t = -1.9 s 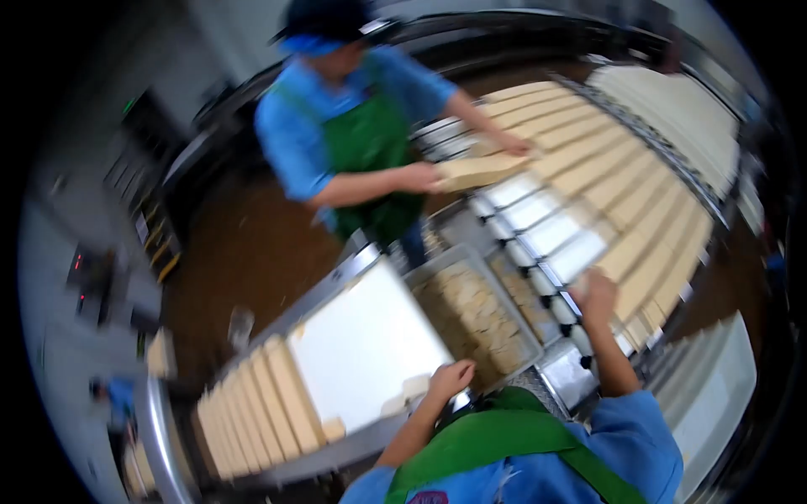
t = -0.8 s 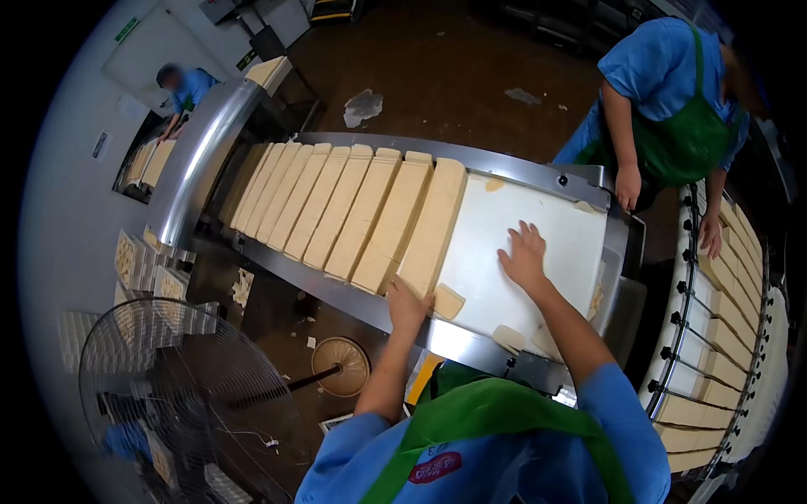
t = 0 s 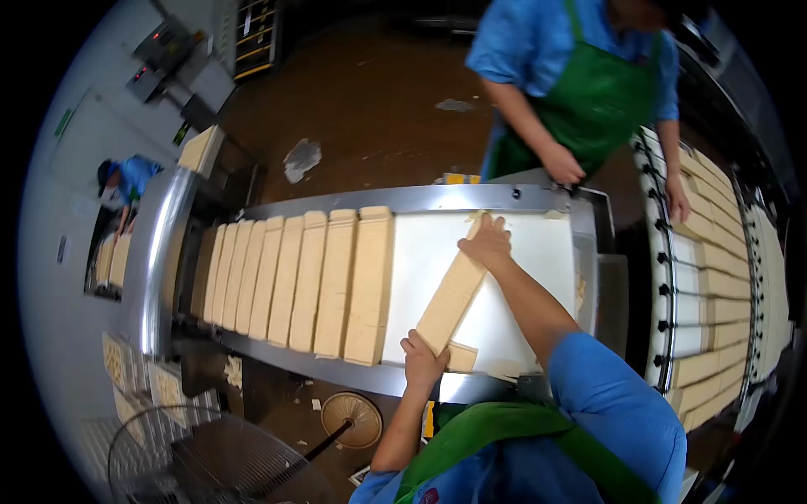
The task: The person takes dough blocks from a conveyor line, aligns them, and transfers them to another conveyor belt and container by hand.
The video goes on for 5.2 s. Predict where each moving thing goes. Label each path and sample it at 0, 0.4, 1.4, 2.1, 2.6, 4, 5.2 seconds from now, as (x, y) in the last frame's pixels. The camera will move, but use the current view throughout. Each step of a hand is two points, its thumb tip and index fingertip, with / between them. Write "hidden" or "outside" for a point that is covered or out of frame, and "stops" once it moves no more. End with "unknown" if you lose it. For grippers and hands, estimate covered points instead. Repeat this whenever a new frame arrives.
long dough block: (454, 290) (589, 298) (698, 342) (701, 342) (724, 345) (710, 340) (710, 340)
long dough block: (335, 283) (335, 283) (335, 283) (335, 283) (335, 283) (394, 282) (554, 285)
left hand: (447, 351)/(414, 332) (543, 338)/(534, 310) (678, 360)/(696, 329) (679, 358)/(693, 331) (675, 349)/(690, 329) (408, 351)/(371, 339) (514, 334)/(499, 307)
right hand: (462, 244)/(485, 218) (614, 270)/(641, 268) (712, 331)/(708, 337) (712, 334)/(713, 336) (693, 342)/(699, 332) (561, 298)/(559, 294) (575, 255)/(602, 247)

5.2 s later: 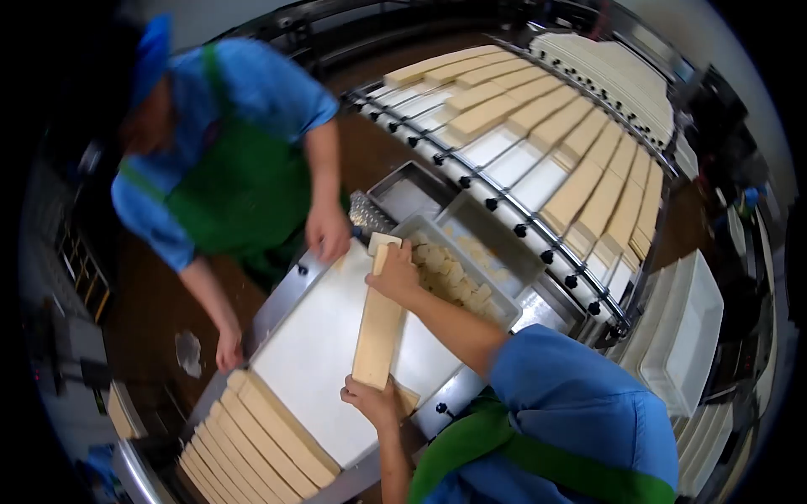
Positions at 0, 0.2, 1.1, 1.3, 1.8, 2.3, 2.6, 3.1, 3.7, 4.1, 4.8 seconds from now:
long dough block: (380, 315) (440, 269) (537, 183) (537, 182) (562, 164) (555, 166) stops
long dough block: (256, 444) (256, 444) (256, 444) (256, 444) (256, 444) (256, 444) (256, 444) (280, 417) (292, 413) (356, 339) (500, 176)
left hand: (387, 379)/(353, 374) (413, 338)/(381, 321) (527, 213)/(514, 188) (526, 213)/(515, 189) (508, 219)/(496, 199) (421, 332)/(409, 325) (342, 441)/(319, 458) (332, 444)/(306, 463) (340, 440)/(312, 453) (380, 385)/(344, 382) (484, 214)/(473, 180)
right hand: (370, 279)/(390, 245) (443, 232)/(469, 207) (557, 153)/(562, 155) (560, 154)/(567, 152) (525, 204)/(520, 180) (491, 246)/(479, 234) (418, 318)/(408, 312) (298, 381)/(285, 363) (261, 385)/(253, 355) (340, 295)/(359, 260) (520, 144)/(531, 146)

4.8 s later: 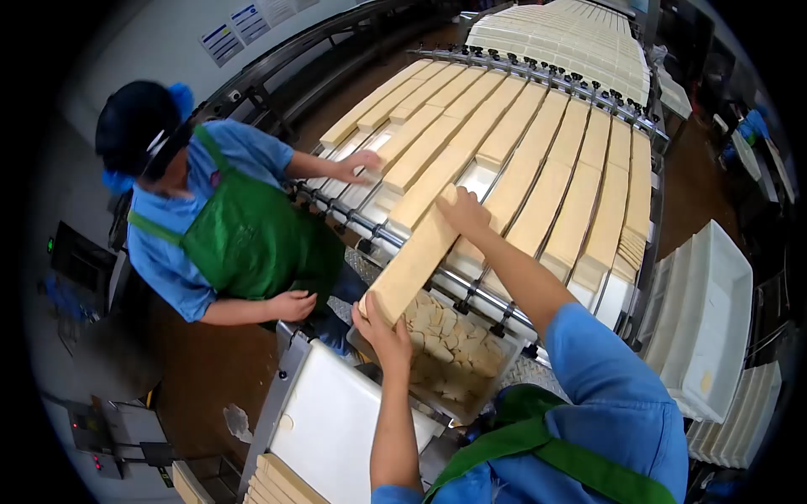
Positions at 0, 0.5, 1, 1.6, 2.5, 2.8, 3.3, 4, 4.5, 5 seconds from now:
long dough block: (414, 262) (463, 193) (468, 191) stops
small dough scrap: hidden (420, 250) (399, 327) hidden hidden hidden hidden hidden hidden hidden
left hand: (399, 318)/(369, 293) (422, 254)/(407, 234) (402, 337)/(382, 323) (434, 425)/(408, 414) (457, 432)/(446, 419) (455, 430)/(449, 423) (456, 427)/(449, 417) stops
right hand: (439, 203)/(459, 193) (429, 221)/(427, 204) (418, 252)/(410, 244) (427, 236)/(425, 228) (433, 303)/(428, 293) (431, 301)/(439, 296) (440, 294)/(448, 295) (437, 290)/(443, 290) stops

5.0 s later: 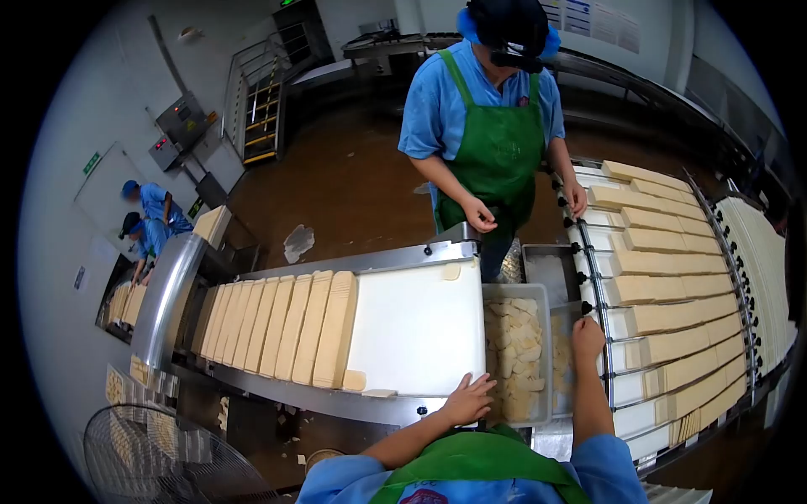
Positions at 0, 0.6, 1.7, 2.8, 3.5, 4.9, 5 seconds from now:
long dough block: (311, 328) (311, 328) (312, 324) (338, 323) (503, 343) (658, 452) (664, 449)
left hand: (487, 409)/(490, 401) (487, 410)/(487, 404) (323, 366)/(299, 364) (341, 370)/(319, 353) (451, 376)/(446, 341) (590, 474)/(605, 481) (593, 473)/(608, 479)
right hand: (581, 319)/(584, 325) (583, 317)/(586, 322) (392, 331)/(388, 328) (353, 291)/(370, 273) (554, 323)/(584, 327) (685, 430)/(691, 430) (690, 428)/(701, 428)

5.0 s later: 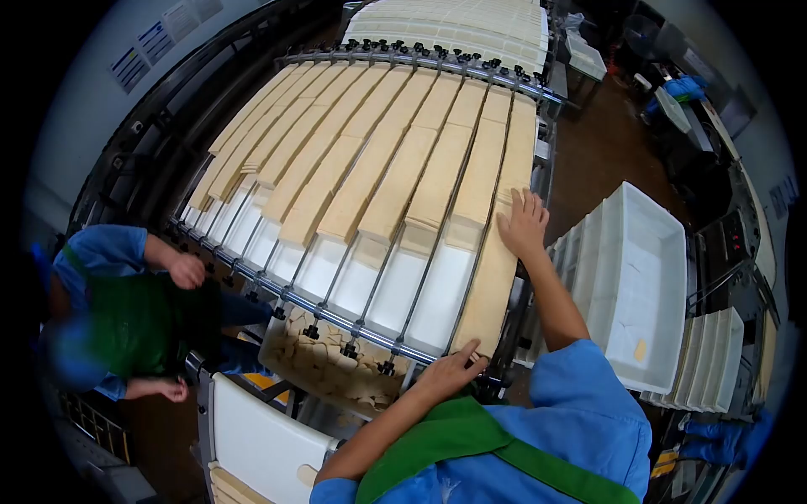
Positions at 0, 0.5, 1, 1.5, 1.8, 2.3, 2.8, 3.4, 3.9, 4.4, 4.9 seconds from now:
long dough block: (492, 280) (491, 283) (478, 272) stops
long dough block: outside outside outside outside outside outside (271, 487) (269, 485) (265, 444) (337, 373) (428, 313)
small dough scrap: hidden (473, 354) (302, 379) hidden hidden hidden hidden hidden hidden hidden hidden
left hand: (463, 371)/(482, 359) (453, 369)/(467, 358) (320, 422)/(297, 409) (319, 448)/(287, 427) (306, 455)/(274, 437) (330, 455)/(321, 440) outside outside (291, 483)/(278, 487) (329, 433)/(290, 415) (414, 398)/(402, 368)
right hand: (502, 215)/(515, 197) (492, 205)/(511, 188) (350, 261)/(335, 273) (231, 395)/(229, 396) (225, 400)/(223, 394) (283, 464)/(280, 461) (275, 457)/(266, 448) (224, 496)/(210, 479) (229, 429)/(221, 399) (365, 304)/(399, 276) (448, 230)/(456, 227)

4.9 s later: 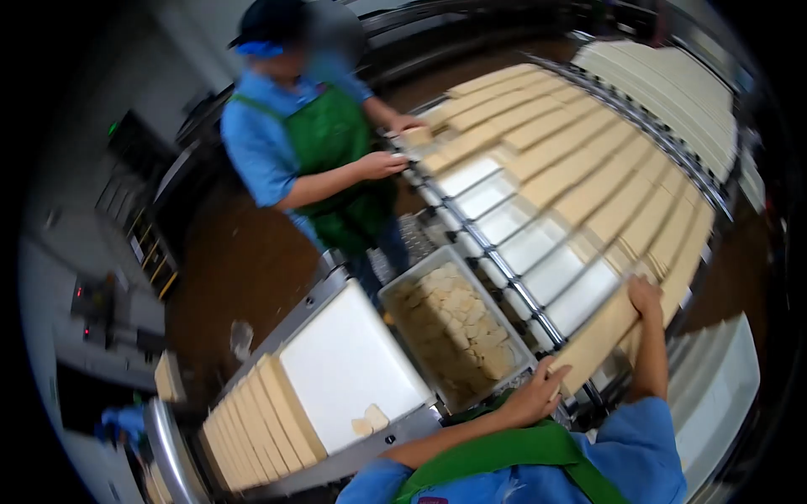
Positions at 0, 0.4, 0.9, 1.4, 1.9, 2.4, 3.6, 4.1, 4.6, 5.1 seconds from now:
long dough block: (600, 334) (614, 318) (636, 287) (637, 299) stops
long dough block: (293, 409) (293, 409) (293, 409) (293, 407) (289, 402) (315, 387) (582, 301) (599, 288) (602, 283) (617, 276)
small dough scrap: hidden hidden hidden hidden hidden hidden (531, 354) (553, 335) (559, 333) (526, 333)
left hand: (557, 397)/(568, 367) (581, 361)/(598, 334) (470, 356)/(444, 330) (328, 446)/(305, 456) (327, 437)/(303, 442) (340, 432)/(317, 428) (539, 361)/(538, 325) (561, 345)/(557, 312) (565, 341)/(565, 309) (530, 343)/(523, 309)
right hand: (631, 279)/(634, 280) (628, 276)/(644, 264) (564, 338)/(571, 309) (394, 364)/(386, 340) (273, 376)/(269, 353) (302, 353)/(314, 325) (613, 249)/(624, 250) (621, 246)/(638, 241) (630, 253)/(652, 246) (551, 330)/(549, 320)

